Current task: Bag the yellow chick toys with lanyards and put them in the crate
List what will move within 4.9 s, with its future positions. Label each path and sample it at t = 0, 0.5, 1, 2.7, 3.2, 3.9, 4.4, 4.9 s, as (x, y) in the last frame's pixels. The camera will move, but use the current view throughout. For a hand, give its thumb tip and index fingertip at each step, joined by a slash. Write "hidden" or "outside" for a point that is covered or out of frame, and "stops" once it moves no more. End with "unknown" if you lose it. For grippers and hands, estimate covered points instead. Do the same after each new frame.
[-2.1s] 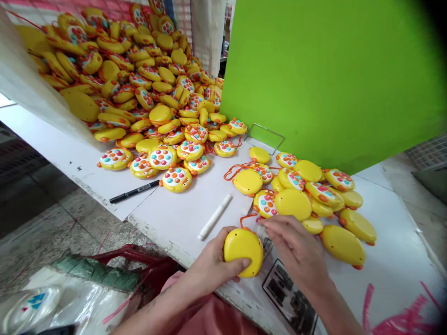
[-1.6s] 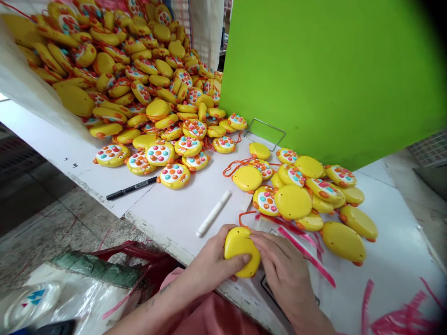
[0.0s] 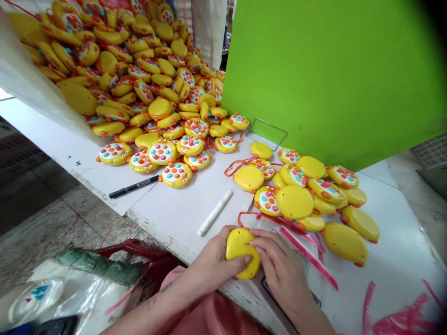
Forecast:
yellow chick toy: (243, 253) (242, 251) (179, 206) hidden hidden hidden hidden hidden
yellow chick toy: (240, 121) (240, 121) (240, 121) (242, 118) (288, 174) (296, 220) (290, 223) (324, 205)
left hand: (248, 259)/(245, 235) (250, 258)/(246, 235) (181, 207)/(172, 193) (240, 125)/(245, 119) (277, 189)/(277, 164) (303, 240)/(273, 188) (283, 213)/(272, 194) (288, 201)/(282, 184)
right hand: (262, 247)/(252, 243) (262, 246)/(253, 242) (241, 202)/(242, 185) unknown

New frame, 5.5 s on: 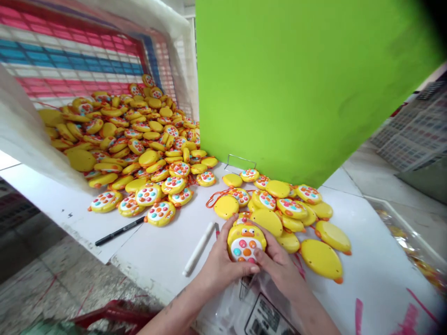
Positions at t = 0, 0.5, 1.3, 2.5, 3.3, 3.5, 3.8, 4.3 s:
yellow chick toy: (247, 246) (212, 291) (213, 286) (211, 288) (214, 291) (218, 294) (216, 291) (213, 292)
small white sponge eraser: hidden (233, 233) (233, 230) (232, 254) (222, 274) (227, 277) (224, 271) (229, 275)
left hand: (260, 269)/(236, 217) (210, 298)/(210, 261) (218, 292)/(215, 265) (215, 301)/(213, 268) (221, 304)/(217, 269) stops
right hand: (255, 249)/(251, 223) (233, 238)/(227, 238) (246, 219)/(244, 210) (224, 256)/(221, 242) (213, 271)/(208, 259) (216, 275)/(209, 263) (216, 271)/(210, 259) (217, 258)/(210, 256)

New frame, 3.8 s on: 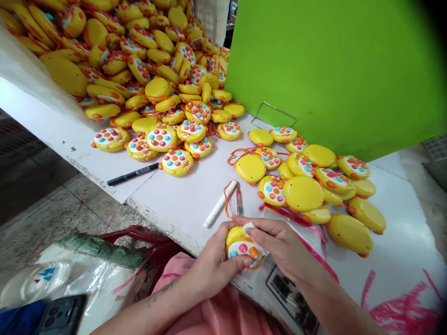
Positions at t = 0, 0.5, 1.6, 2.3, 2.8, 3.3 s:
yellow chick toy: (244, 248) (243, 250) (200, 269) (213, 207) (259, 231) (275, 239)
small white sponge eraser: (249, 230) (261, 237) hidden (256, 203) hidden hidden
left hand: (254, 259)/(245, 228) (254, 263)/(245, 230) (190, 291)/(199, 238) (209, 211)/(207, 190) (234, 294)/(232, 240) (149, 305)/(158, 291)
right hand: (248, 231)/(237, 217) (253, 221)/(239, 215) (241, 219)/(231, 217) (241, 239)/(235, 221) (268, 231)/(266, 212) (271, 276)/(259, 252)

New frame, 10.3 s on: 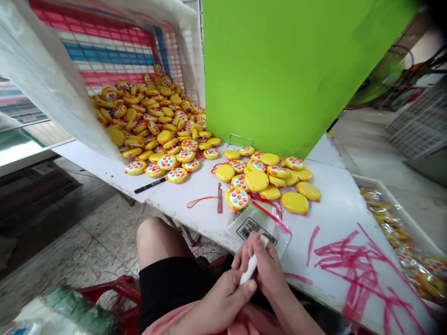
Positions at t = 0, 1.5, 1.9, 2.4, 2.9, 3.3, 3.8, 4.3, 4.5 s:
yellow chick toy: (237, 197) (237, 197) (236, 198) (234, 195) (236, 228) stops
white marker pen: (252, 263) (254, 210) (262, 194) (260, 192) (257, 194) (255, 195) stops
left hand: (254, 280)/(258, 292) (255, 236)/(240, 237) (229, 195)/(225, 197) (234, 191)/(227, 191) (232, 213)/(233, 214) stops
right hand: (253, 237)/(249, 257) (245, 202)/(249, 212) (259, 187)/(254, 191) (258, 189)/(253, 190) (252, 193)/(252, 197) (249, 197)/(249, 200) (246, 198)/(246, 202) stops

